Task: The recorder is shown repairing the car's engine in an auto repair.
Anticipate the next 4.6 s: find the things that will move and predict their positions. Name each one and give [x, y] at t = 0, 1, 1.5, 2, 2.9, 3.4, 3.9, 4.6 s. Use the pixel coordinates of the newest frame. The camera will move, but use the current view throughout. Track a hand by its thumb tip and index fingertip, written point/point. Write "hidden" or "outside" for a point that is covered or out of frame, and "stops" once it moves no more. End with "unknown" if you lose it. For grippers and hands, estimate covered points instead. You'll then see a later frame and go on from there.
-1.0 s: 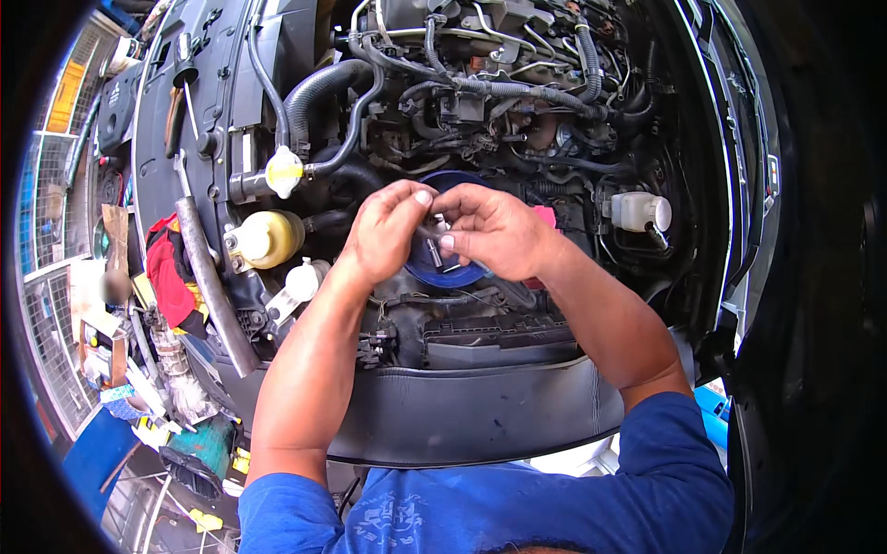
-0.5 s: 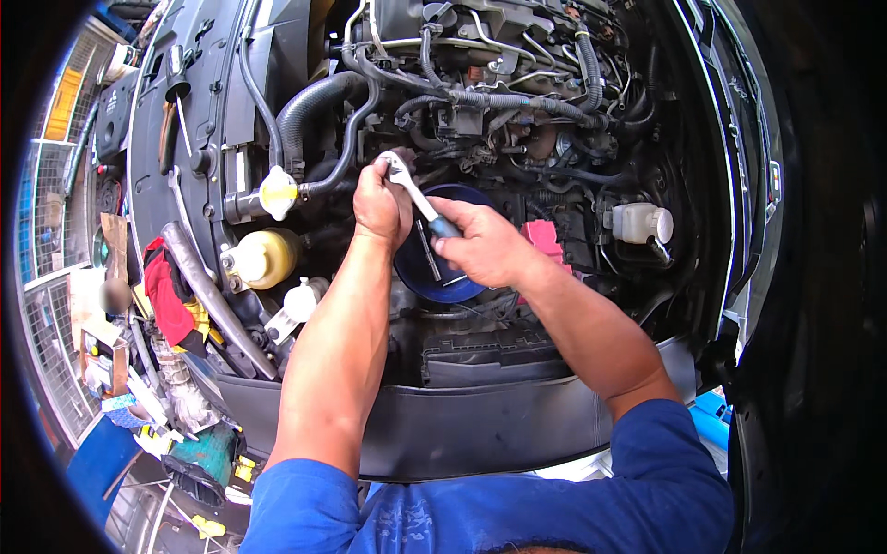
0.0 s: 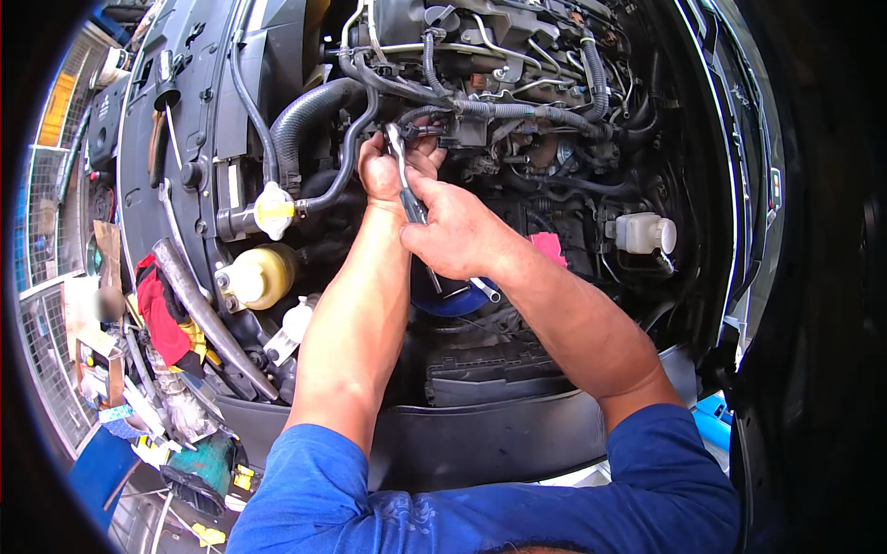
chrome ratchet wrench with dark grip: [407, 191] [399, 192] [401, 187] [413, 173] [396, 188] [401, 182] [418, 187] [415, 189]
left hand: [376, 129]/[412, 110] [376, 123]/[412, 113] [388, 112]/[415, 113] [383, 115]/[413, 115] [404, 125]/[411, 125] [416, 141]/[415, 133] [394, 121]/[417, 116] [385, 116]/[422, 108]
right hand: [412, 228]/[399, 178] [388, 235]/[389, 170] [384, 237]/[388, 203] [384, 167]/[382, 189] [373, 164]/[367, 193] [377, 225]/[379, 215] [399, 219]/[392, 202] [406, 237]/[402, 203]

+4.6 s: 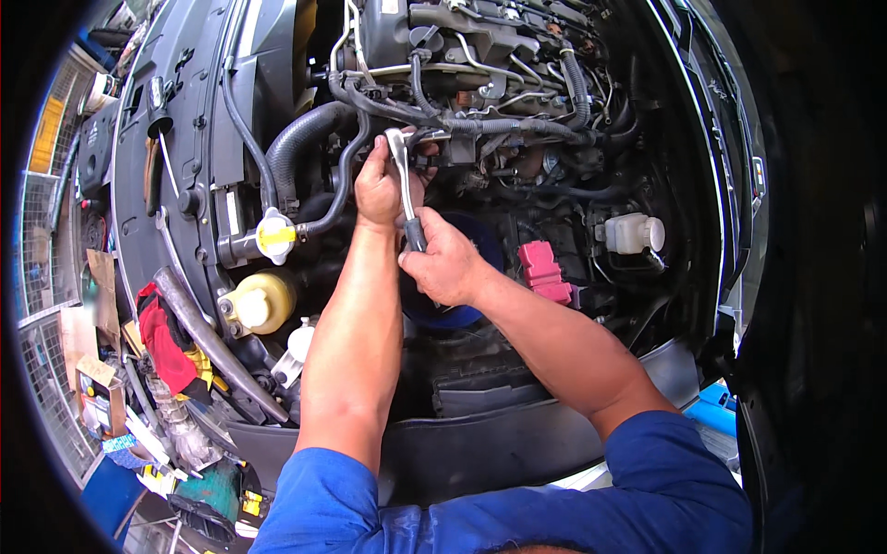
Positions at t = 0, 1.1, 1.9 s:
right hand: [403, 255]/[398, 223] [401, 214]/[383, 209] [410, 218]/[391, 207]

